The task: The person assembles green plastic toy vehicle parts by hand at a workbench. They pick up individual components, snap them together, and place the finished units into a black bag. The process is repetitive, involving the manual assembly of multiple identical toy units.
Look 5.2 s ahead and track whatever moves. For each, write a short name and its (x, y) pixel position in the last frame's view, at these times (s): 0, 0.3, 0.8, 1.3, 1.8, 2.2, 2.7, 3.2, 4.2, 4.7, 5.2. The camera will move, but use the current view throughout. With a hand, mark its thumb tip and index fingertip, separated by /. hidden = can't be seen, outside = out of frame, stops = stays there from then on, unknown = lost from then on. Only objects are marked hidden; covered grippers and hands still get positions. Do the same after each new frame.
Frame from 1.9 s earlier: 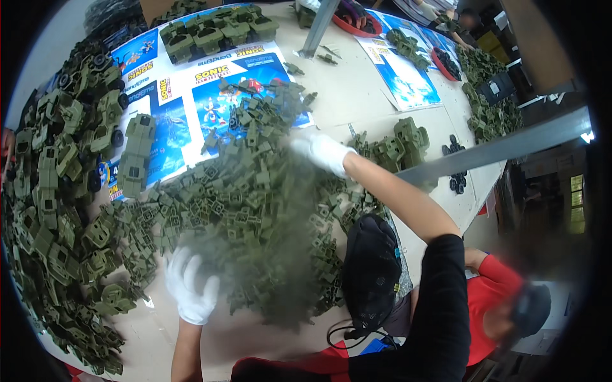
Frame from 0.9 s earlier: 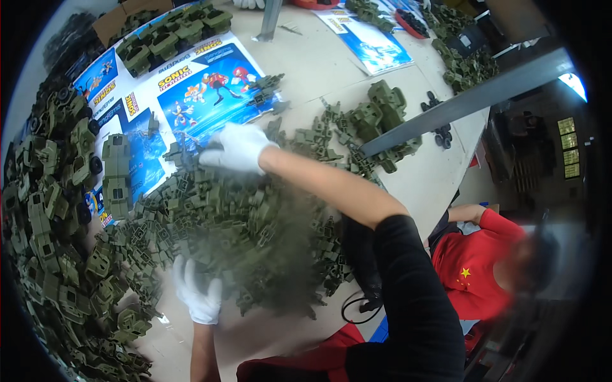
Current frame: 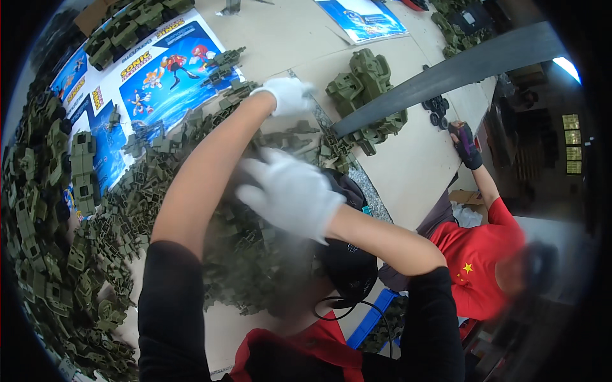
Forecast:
green toy vehicle body half: (109, 314) (109, 314) (109, 314) (109, 314) (109, 314) (109, 314) (109, 314) (105, 308) (98, 296) (147, 350) (161, 378)
green toy vehicle body half: (103, 306) (103, 306) (103, 306) (103, 306) (103, 306) (103, 306) (103, 306) (99, 302) (91, 294) (154, 358) outside
green toy vehicle side shell: hidden hidden hidden hidden hidden hidden hidden hidden hidden (133, 353) (127, 325)
pile of small green plastic parts: (239, 210) (235, 215) (228, 224) (189, 237) (213, 275) stops
left hand: (309, 104)/(312, 91) (282, 105)/(278, 95) (262, 154)/(250, 149) (238, 379)/(244, 378) (243, 325)/(247, 325) (241, 322)/(243, 322) (233, 305)/(231, 305) (217, 349)/(214, 353) (105, 297)/(89, 278) (144, 353)/(127, 331) (139, 359)/(120, 350)
right hand: (254, 182)/(258, 157) (332, 154)/(348, 144) (275, 171)/(282, 165) (155, 107)/(149, 104) (174, 84)/(168, 69) (125, 137)/(137, 115) (112, 283)/(107, 256) (287, 321)/(290, 314) (256, 362)/(249, 355) (182, 365)/(169, 340) (198, 374)/(186, 356)

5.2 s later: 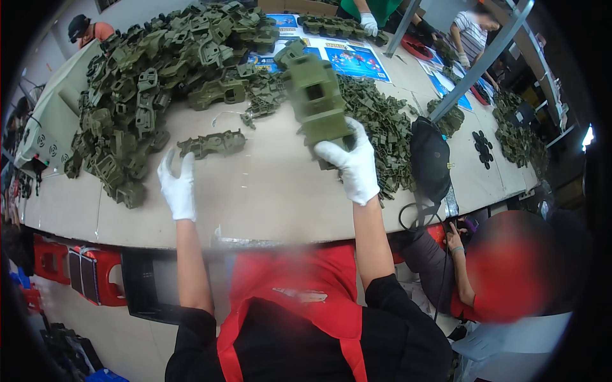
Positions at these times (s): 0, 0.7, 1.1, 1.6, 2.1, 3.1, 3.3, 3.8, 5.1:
green toy vehicle body half: (308, 102) (301, 203) (272, 186) (253, 205) (283, 195) (295, 187) (295, 187) (265, 199) (267, 181)
green toy vehicle body half: (327, 97) (326, 196) (296, 181) (280, 164) (302, 157) stops
small green plastic part: hidden hidden hidden hidden (347, 137) (312, 173) (311, 173) hidden hidden
small green plastic part: hidden hidden hidden hidden hidden hidden hidden (354, 160) (301, 198)
left hand: (202, 158)/(180, 148) (296, 206)/(296, 175) (298, 220)/(261, 176) (226, 208)/(254, 190) (291, 190)/(289, 174) (313, 200)/(296, 179) (310, 203)/(296, 182) (257, 184)/(273, 179) (292, 193)/(284, 174)
right hand: (323, 146)/(340, 117) (346, 198)/(317, 176) (296, 221)/(291, 200) (292, 177)/(293, 167) (339, 141)/(346, 129) (316, 179)/(320, 174) (315, 180)/(319, 177) (349, 164)/(346, 162) (305, 208)/(309, 202)

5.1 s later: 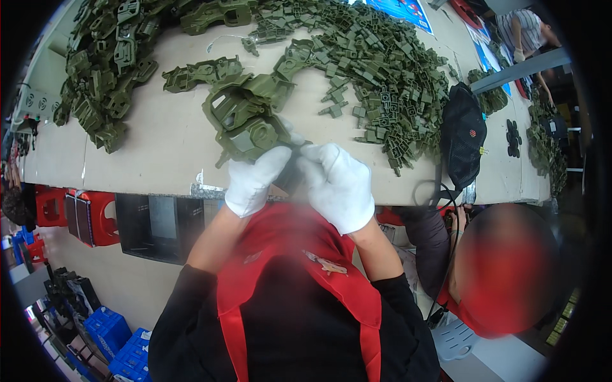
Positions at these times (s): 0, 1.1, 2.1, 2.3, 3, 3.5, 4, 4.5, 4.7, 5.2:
green toy vehicle body half: (251, 129) (220, 149) (284, 131) (291, 127) (299, 127) (254, 122) (260, 125) (255, 120) (250, 119) (238, 134)
green toy vehicle body half: (271, 95) (304, 115) (311, 148) (306, 133) (308, 125) (268, 123) (273, 126) (266, 120) (262, 118) (249, 133)
left hand: (285, 147)/(279, 119) (208, 137)/(220, 125) (261, 134)/(286, 117) (283, 139)/(292, 112) (304, 123)/(304, 98) (238, 107)/(254, 99) unknown
right hand: (301, 166)/(306, 159) (293, 134)/(301, 123) (315, 142)/(317, 125) (308, 134)/(310, 116) (322, 126)/(328, 107) (286, 196)/(298, 152) (265, 186)/(283, 142) (253, 176)/(276, 131) (250, 179)/(272, 135) (256, 169)/(284, 113)

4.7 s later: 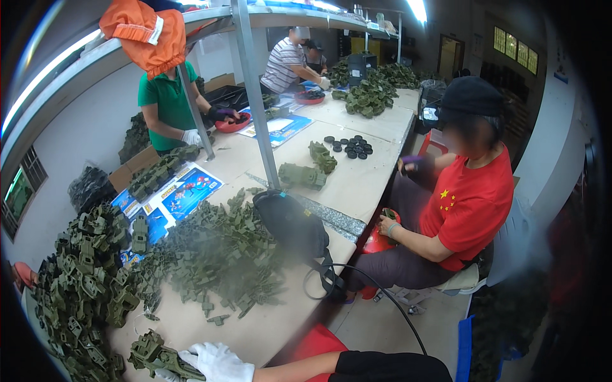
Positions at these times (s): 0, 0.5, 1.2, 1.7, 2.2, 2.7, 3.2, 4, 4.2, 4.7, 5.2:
green toy vehicle body half: (167, 361) (182, 369) (201, 349) (216, 347) (237, 346) (231, 347) (233, 341) (235, 341) (229, 339) (242, 335) (226, 345)
green toy vehicle body half: (175, 356) (189, 364) (203, 339) (210, 338) (228, 338) (222, 339) (226, 333) (229, 334) (224, 332) (236, 329) (220, 338)
right hand: outside/(186, 360) (197, 380)/(181, 346) (205, 350)/(198, 325) (229, 355)/(194, 330) (251, 359)/(215, 332) (232, 351)/(209, 329) (237, 344)/(215, 316) (240, 353)/(218, 326) (236, 345)/(216, 315) (244, 339)/(231, 316) (254, 315)/(245, 295)

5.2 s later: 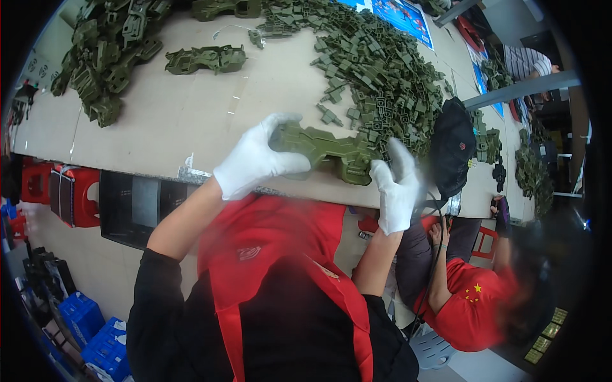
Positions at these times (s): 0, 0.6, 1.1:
green toy vehicle body half: (323, 153) (298, 158) (293, 157)
green toy vehicle body half: (327, 140) (302, 146) (297, 147)
left hand: (309, 165)/(303, 121) (302, 176)/(299, 129) (297, 173)/(291, 133)
right hand: (377, 163)/(391, 141) (311, 169)/(311, 137) (301, 166)/(303, 140)

